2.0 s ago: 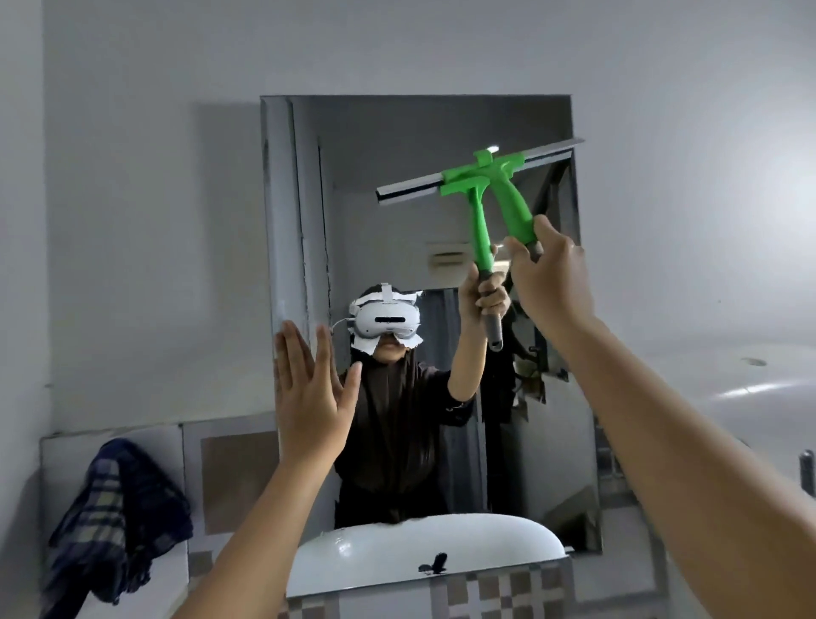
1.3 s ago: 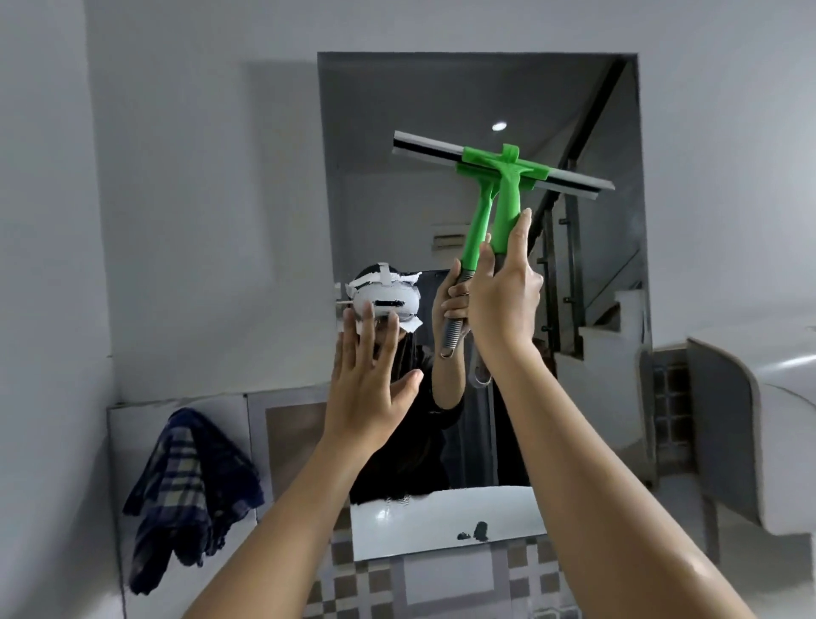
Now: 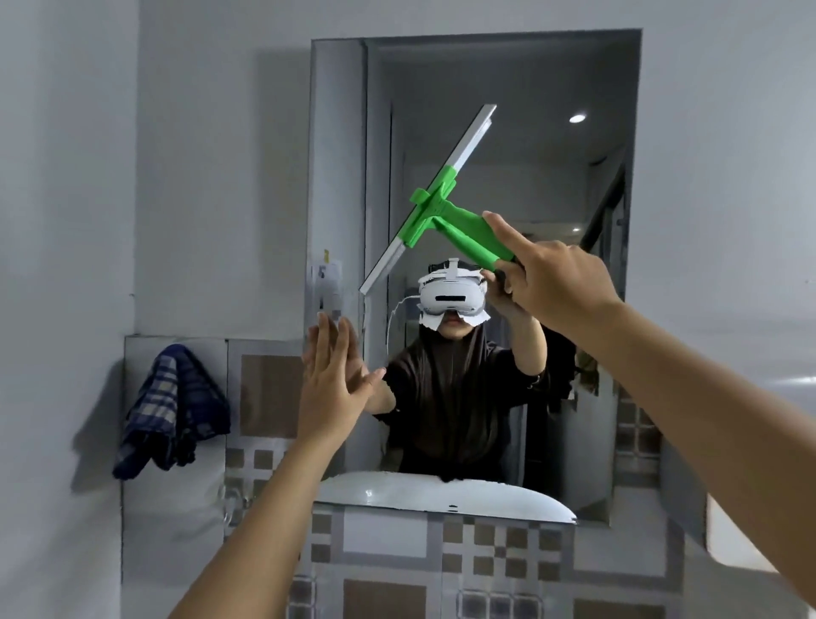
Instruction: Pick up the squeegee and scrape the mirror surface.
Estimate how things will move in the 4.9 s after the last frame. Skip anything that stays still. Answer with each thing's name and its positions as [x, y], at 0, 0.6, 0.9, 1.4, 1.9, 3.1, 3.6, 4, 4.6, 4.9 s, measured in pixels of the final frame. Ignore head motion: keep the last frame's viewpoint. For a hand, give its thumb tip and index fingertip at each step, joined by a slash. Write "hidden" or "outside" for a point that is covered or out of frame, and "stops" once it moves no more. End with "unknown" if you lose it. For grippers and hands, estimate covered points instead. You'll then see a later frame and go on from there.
green and grey squeegee: [476, 228] [536, 262] [544, 278] [547, 324] [472, 343] [396, 347] [420, 351] [460, 366] [524, 399] [544, 432]
left hand: [385, 367]/[340, 314] [383, 361]/[333, 315] [383, 365]/[338, 315] [379, 368]/[339, 316] [375, 376]/[339, 324] [371, 454]/[330, 405] [372, 460]/[330, 414] [373, 455]/[327, 411] [360, 283]/[342, 237] [357, 287]/[340, 239]
right hand: [500, 255]/[489, 200] [557, 295]/[552, 239] [565, 313]/[563, 253] [545, 364]/[569, 309] [449, 366]/[498, 337] [413, 400]/[422, 342] [452, 399]/[441, 345] [494, 419]/[480, 366] [569, 468]/[553, 394] [562, 500]/[566, 425]

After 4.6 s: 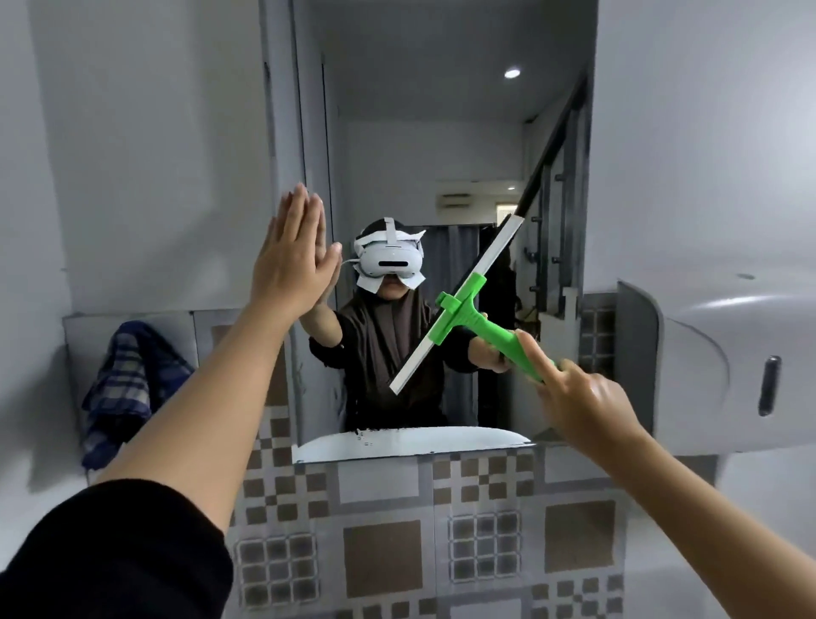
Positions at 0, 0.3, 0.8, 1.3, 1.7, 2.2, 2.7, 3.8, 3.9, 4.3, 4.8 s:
green and grey squeegee: [504, 341] [523, 368] [505, 396] [456, 440] [374, 450] [461, 435] [511, 454] [404, 508] [390, 514] [387, 523] [373, 546]
left hand: [335, 242]/[310, 193] [332, 246]/[308, 195] [331, 265]/[313, 212] [334, 287]/[317, 235] [331, 301]/[317, 245] [336, 303]/[318, 250] [335, 303]/[317, 250] [331, 337]/[317, 284] [329, 346]/[316, 292] [328, 355]/[319, 302] [323, 355]/[318, 302]
right hand: [545, 396]/[530, 334] [543, 424]/[543, 359] [501, 438]/[528, 391] [435, 474]/[468, 434] [382, 508]/[402, 448] [501, 488]/[492, 420] [516, 505]/[539, 448] [378, 554]/[421, 507] [369, 562]/[411, 513] [371, 571]/[406, 522] [359, 607]/[395, 549]

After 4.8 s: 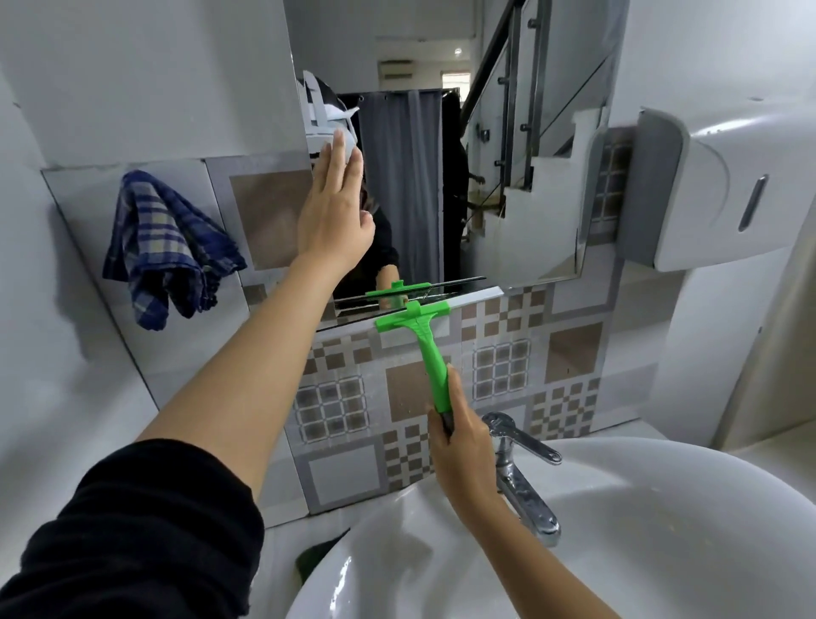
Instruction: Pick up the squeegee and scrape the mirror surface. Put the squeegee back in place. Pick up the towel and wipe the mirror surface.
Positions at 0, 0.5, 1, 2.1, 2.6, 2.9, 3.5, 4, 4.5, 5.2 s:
green and grey squeegee: [435, 366] [405, 336] [328, 370] [266, 433] [287, 479] [295, 485] [301, 470] stops
blue plaid towel: [167, 246] [167, 246] [167, 246] [167, 246] [167, 246] [167, 246] [167, 246] [167, 246] [166, 254] [200, 217]
left hand: [364, 204]/[353, 144] [379, 326]/[380, 278] [291, 407]/[296, 357] [273, 469]/[239, 427] [301, 502]/[262, 461] [308, 504]/[268, 463] [306, 484]/[279, 447] [201, 383]/[197, 352] [157, 204]/[141, 159] [201, 179]/[136, 132]
right hand: [430, 411]/[457, 365] [429, 375]/[428, 320] [361, 383]/[344, 336] [252, 410]/[268, 343] [278, 455]/[277, 397] [288, 460]/[288, 403] [291, 451]/[293, 396] [274, 363]/[272, 325] [183, 226]/[183, 224] [230, 103]/[190, 79]

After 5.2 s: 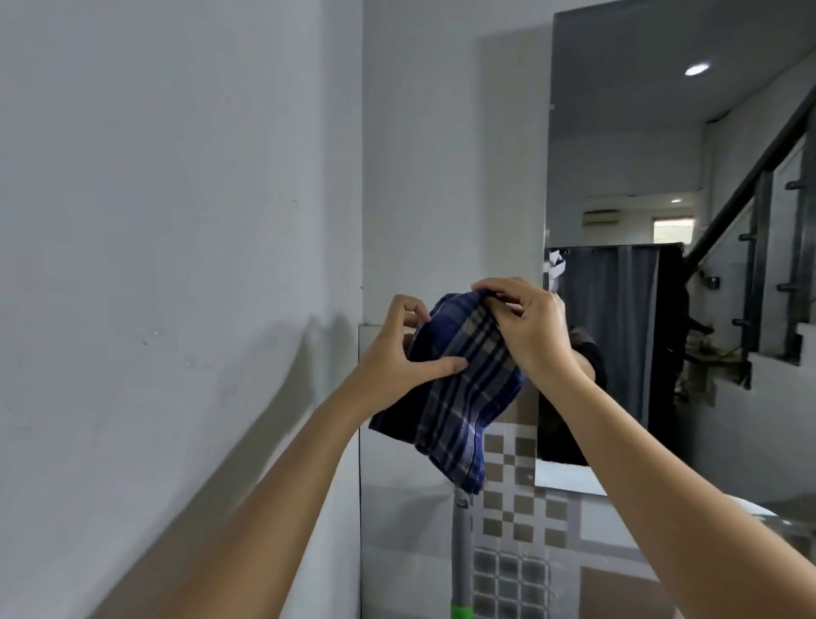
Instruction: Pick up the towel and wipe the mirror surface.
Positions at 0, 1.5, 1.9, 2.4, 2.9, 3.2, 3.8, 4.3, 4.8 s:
blue plaid towel: [456, 383] [607, 556] [703, 595] outside [800, 465] [730, 301] [679, 191] [678, 190] [694, 108]
left hand: [471, 363]/[436, 324] [613, 543]/[610, 462] [735, 576]/[723, 479] [761, 580]/[750, 518] [750, 405]/[773, 360] [693, 245]/[687, 206] [663, 169]/[641, 114] [672, 163]/[642, 110] [610, 215]/[577, 176]
right hand: [495, 301]/[473, 286] [664, 520]/[660, 479] [776, 553]/[733, 497] outside outside [787, 224]/[778, 209] [724, 123]/[719, 111] [739, 137]/[736, 111] [644, 96]/[681, 38]

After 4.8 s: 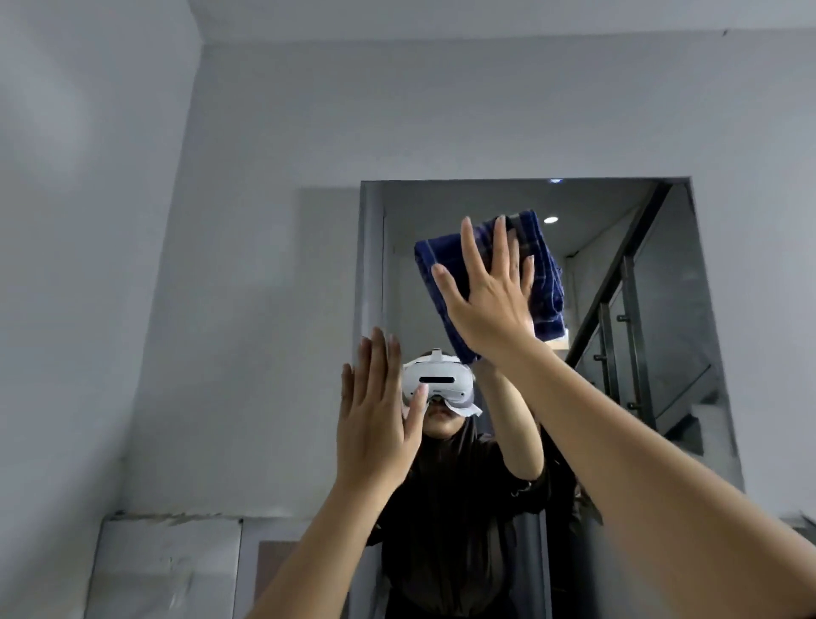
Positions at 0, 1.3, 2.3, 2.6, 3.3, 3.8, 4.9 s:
blue plaid towel: [491, 281] [556, 345] [658, 510] [404, 505] outside outside outside
left hand: [421, 382]/[390, 335] [384, 288]/[377, 248] [421, 339]/[405, 288] [421, 349]/[410, 298] [422, 376]/[404, 329] [417, 416]/[402, 367] outside
right hand: [439, 267]/[469, 220] [500, 319]/[535, 280] [601, 458]/[651, 427] [346, 538]/[353, 479] [479, 588]/[530, 546] outside outside

